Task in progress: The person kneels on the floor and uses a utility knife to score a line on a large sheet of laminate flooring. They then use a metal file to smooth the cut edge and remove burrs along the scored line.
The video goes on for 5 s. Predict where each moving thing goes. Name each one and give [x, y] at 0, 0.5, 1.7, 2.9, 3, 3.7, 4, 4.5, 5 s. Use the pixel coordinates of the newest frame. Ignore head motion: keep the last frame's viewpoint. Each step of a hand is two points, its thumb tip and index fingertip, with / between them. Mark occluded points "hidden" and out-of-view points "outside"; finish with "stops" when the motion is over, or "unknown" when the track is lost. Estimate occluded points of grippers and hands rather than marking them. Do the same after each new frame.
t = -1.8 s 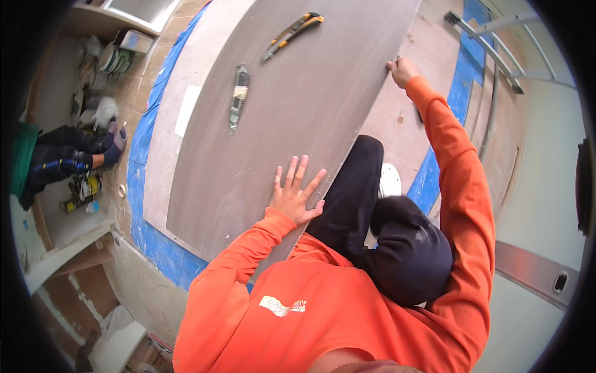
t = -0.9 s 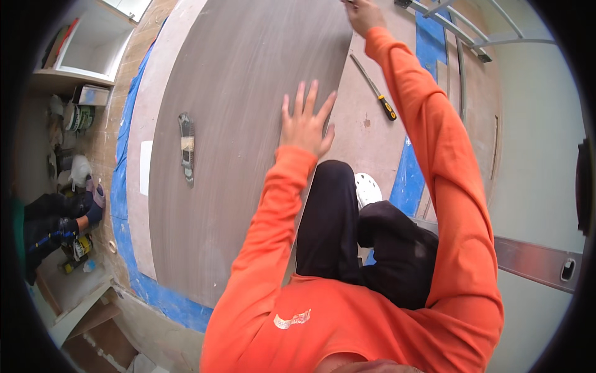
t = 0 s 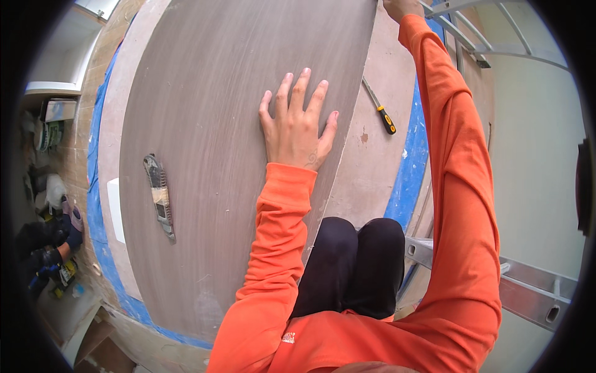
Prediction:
black and yellow utility knife: [389, 25] [386, 2] [398, 20] [378, 25] [377, 29] hidden hidden hidden hidden
right hand: outside [384, 1]/[382, 0] outside [378, 24]/[378, 21] [377, 30]/[377, 26] [358, 117]/[354, 116] [345, 171]/[338, 166] [375, 112]/[372, 111] [356, 102]/[354, 95]

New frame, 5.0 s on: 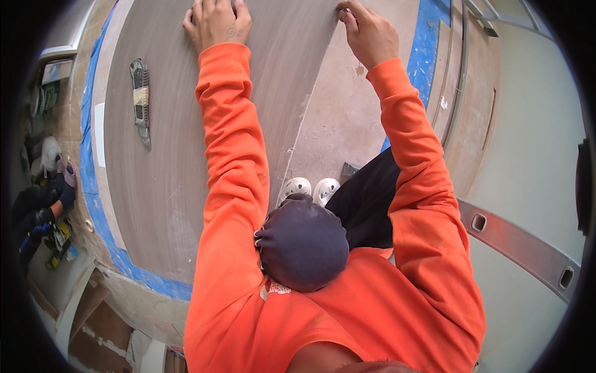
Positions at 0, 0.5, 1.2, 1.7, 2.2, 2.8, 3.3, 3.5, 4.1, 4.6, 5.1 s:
black and yellow utility knife: hidden hidden [381, 91] [367, 130] [385, 99] [366, 134] [394, 78] [398, 49] [383, 94] [354, 156] [382, 102]
right hand: [346, 15]/[344, 10] [344, 17]/[347, 17] [328, 45]/[324, 41] [311, 99]/[309, 95] [330, 56]/[329, 53] [308, 111]/[303, 106] [343, 19]/[343, 19] outside [318, 57]/[323, 60] [292, 143]/[290, 141] [324, 59]/[330, 65]

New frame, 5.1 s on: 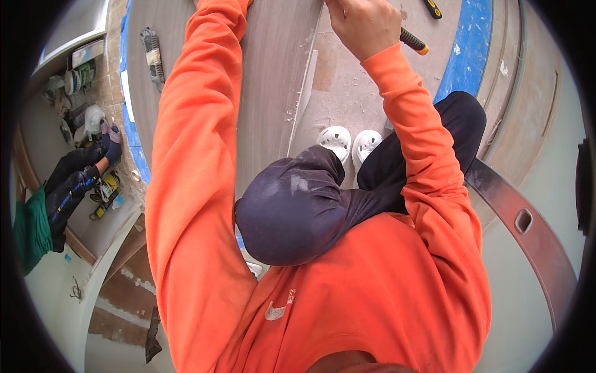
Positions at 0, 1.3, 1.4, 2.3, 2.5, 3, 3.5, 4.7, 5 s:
black and yellow utility knife: [411, 40] [352, 3] [351, 3] [356, 18] [386, 59] [372, 123] [424, 88] [385, 146] [366, 138]
right hand: outside outside outside outside [326, 29]/[320, 22] [315, 113]/[307, 109] [350, 41]/[351, 37] [314, 131]/[305, 126] [372, 80]/[362, 84]

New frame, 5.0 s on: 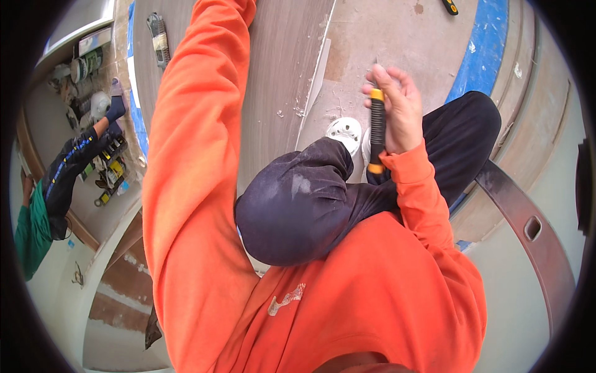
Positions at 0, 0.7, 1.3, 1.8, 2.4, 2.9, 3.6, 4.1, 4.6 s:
black and yellow utility knife: [377, 123] [375, 132] [370, 142] [368, 145] [370, 137] [369, 123] [372, 113] [368, 96] [369, 87]
right hand: [384, 63]/[374, 69] [368, 135]/[373, 125] [359, 146]/[376, 139] [357, 146]/[375, 142] [359, 138]/[376, 133] [358, 124]/[376, 120] [359, 114]/[378, 110] [355, 97]/[376, 93] [357, 88]/[378, 86]

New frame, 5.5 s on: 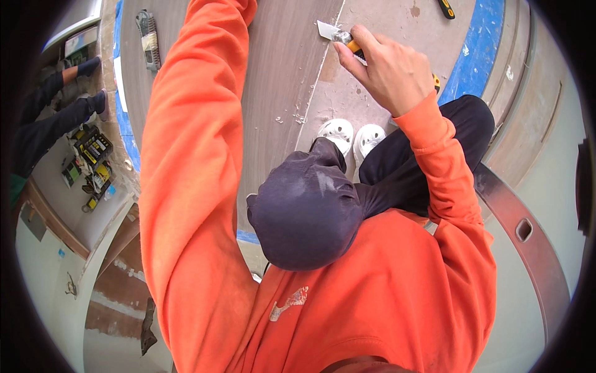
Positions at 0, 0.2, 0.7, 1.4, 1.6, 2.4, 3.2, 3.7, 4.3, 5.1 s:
black and yellow utility knife: [355, 48] [355, 41] [351, 28] [341, 13] [342, 2] hidden [170, 75] stops
metal file with yellow and black handle: [445, 7] [445, 7] [445, 7] [445, 7] [445, 7] [445, 7] outside outside hidden hidden
right hand: [338, 49]/[365, 46] [335, 41]/[360, 36] [329, 30]/[356, 25] [324, 17]/[351, 12] [325, 9]/[353, 4] [194, 112]/[191, 110] outside outside unknown

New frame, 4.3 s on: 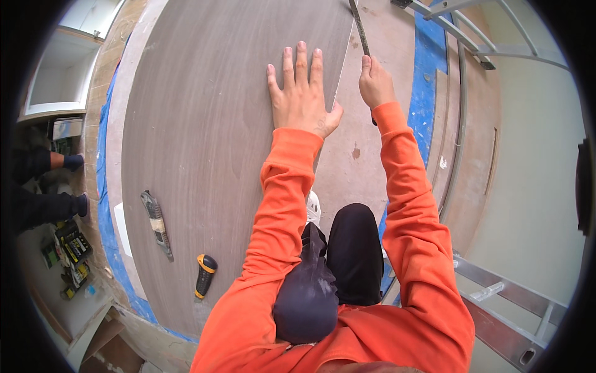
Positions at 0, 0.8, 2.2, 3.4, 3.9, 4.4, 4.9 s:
metal file with yellow and black handle: [363, 42] [352, 35] [359, 31] [351, 35] [359, 25] [356, 47] [358, 37]
right hand: [363, 64]/[362, 71] [350, 52]/[341, 63] [359, 42]/[360, 50] [362, 52]/[366, 62] [360, 39]/[362, 46] [363, 61]/[362, 68] [370, 50]/[372, 62]

